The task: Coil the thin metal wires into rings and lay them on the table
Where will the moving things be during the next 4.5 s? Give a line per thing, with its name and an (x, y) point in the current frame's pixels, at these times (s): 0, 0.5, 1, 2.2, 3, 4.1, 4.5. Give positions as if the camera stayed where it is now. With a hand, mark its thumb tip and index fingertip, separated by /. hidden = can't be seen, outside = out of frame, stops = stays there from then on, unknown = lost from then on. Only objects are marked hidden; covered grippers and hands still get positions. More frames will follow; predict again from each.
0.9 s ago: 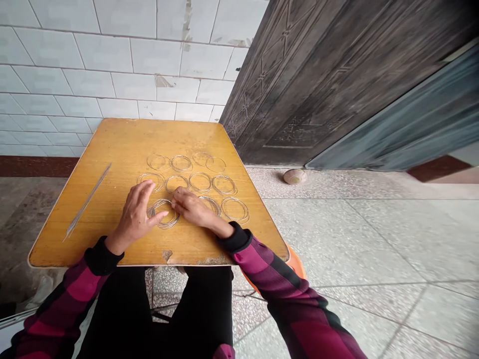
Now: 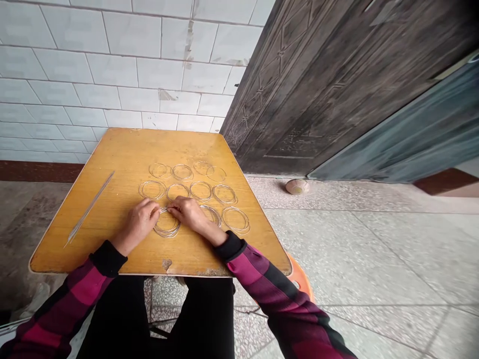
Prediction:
thin metal wire: hidden hidden hidden (156, 176) (92, 210) (85, 205) (87, 203)
left hand: (158, 209)/(160, 211) (97, 200)/(98, 201) (91, 205)/(89, 203) (157, 184)/(152, 182) (90, 210)/(86, 209) (87, 207)/(85, 203) (88, 206)/(85, 204)
right hand: (171, 209)/(168, 211) (181, 198)/(178, 201) (184, 198)/(181, 201) (183, 198)/(180, 201) (181, 204)/(178, 207) stops

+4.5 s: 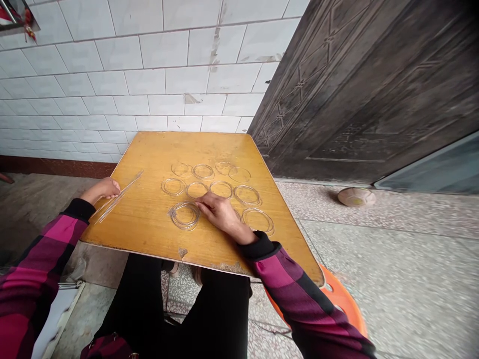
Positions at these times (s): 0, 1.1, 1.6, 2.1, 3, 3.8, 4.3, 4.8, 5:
thin metal wire: (120, 193) (195, 197) (183, 192) (195, 194) hidden hidden hidden hidden hidden
left hand: (120, 196)/(118, 194) (189, 185)/(187, 183) (176, 180)/(175, 181) (181, 181)/(177, 197) (110, 182)/(112, 181) (75, 231)/(78, 229) (120, 194)/(117, 195) unknown
right hand: (197, 203)/(195, 206) (201, 206)/(192, 193) (209, 223)/(201, 215) (239, 183)/(229, 203) (211, 193)/(214, 201) (209, 194)/(212, 199) (209, 191)/(209, 197) stops

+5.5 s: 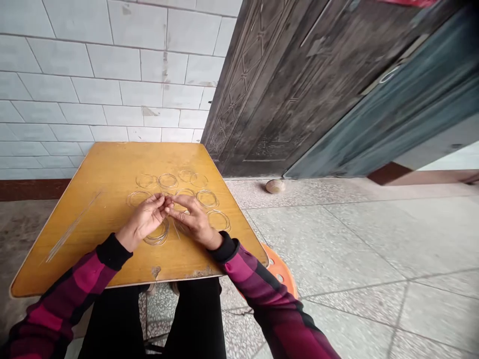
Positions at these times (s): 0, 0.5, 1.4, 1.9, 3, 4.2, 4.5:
thin metal wire: (171, 212) (160, 209) (169, 216) (167, 220) (167, 232) (169, 213) (169, 215)
left hand: (166, 200)/(162, 198) (144, 190)/(144, 191) (158, 206)/(154, 218) (164, 213)/(158, 226) (167, 226)/(164, 228) (162, 211)/(160, 210) (163, 213)/(161, 211)
right hand: (172, 217)/(165, 210) (195, 211)/(184, 216) (183, 205)/(183, 217) (170, 220)/(177, 231) (170, 221)/(172, 226) (165, 239)/(175, 187) (164, 233)/(176, 189)

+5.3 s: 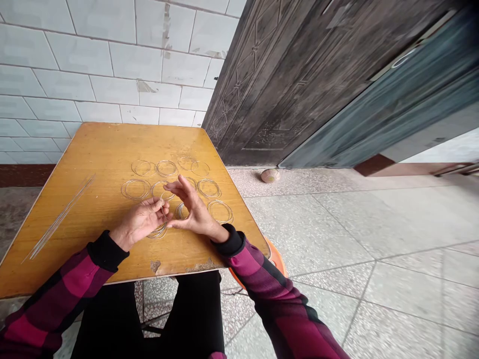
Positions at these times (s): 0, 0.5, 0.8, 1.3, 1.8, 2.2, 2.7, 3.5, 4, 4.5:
thin metal wire: (171, 206) (172, 207) (170, 207) (172, 207) (172, 208) (171, 209) (167, 217) (170, 214) stops
left hand: (162, 203)/(160, 206) (162, 202)/(160, 205) (162, 202)/(160, 204) (162, 201)/(160, 202) (162, 201)/(160, 202) (162, 200)/(160, 204) (165, 206)/(163, 203) (165, 207)/(168, 208) (163, 197)/(171, 204) (158, 190)/(179, 207)
right hand: (167, 231)/(180, 175) (167, 230)/(182, 175) (163, 231)/(179, 178) (167, 235)/(181, 177) (166, 233)/(183, 174) (165, 238)/(180, 178) (171, 209)/(161, 199) (175, 204)/(172, 207) (180, 200)/(177, 203) (179, 202)/(175, 204)

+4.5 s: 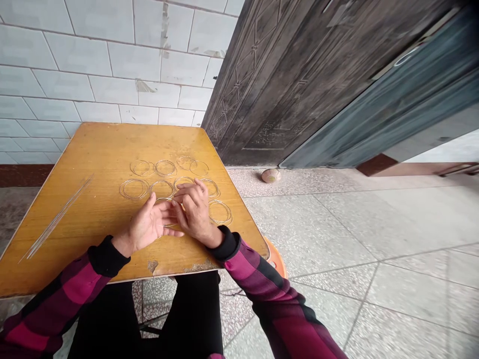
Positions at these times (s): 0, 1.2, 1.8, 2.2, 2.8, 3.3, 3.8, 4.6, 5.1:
thin metal wire: (168, 211) (165, 213) (165, 213) (164, 214) (163, 213) (162, 198) (161, 196) (157, 217) (156, 217)
left hand: (155, 189)/(176, 207) (153, 186)/(168, 208) (158, 189)/(168, 207) (158, 190)/(171, 208) (160, 192)/(171, 208) (157, 191)/(160, 201) (156, 191)/(160, 201) (160, 204)/(166, 203) (159, 200)/(159, 206)
right hand: (176, 201)/(173, 204) (170, 203)/(168, 207) (170, 203)/(168, 205) (167, 203)/(168, 205) (172, 202)/(170, 208) (173, 196)/(172, 199) (172, 195)/(171, 197) (164, 208)/(162, 210) (167, 210)/(164, 211)

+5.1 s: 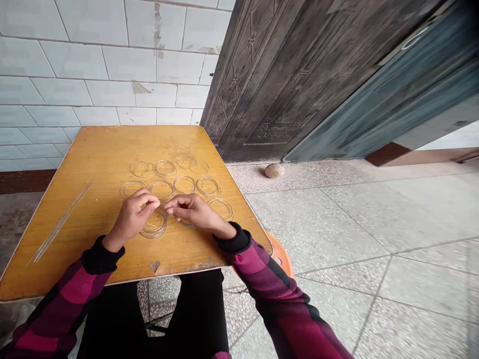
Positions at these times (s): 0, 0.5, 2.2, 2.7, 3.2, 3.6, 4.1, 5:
thin metal wire: hidden hidden hidden hidden hidden (110, 202) (166, 212) (158, 205)
right hand: (166, 212)/(164, 212) (168, 205)/(168, 205) (183, 184)/(186, 188) (183, 184)/(185, 187) (183, 185)/(184, 188) (178, 189)/(176, 186) (169, 221)/(155, 217) (204, 184)/(200, 206)

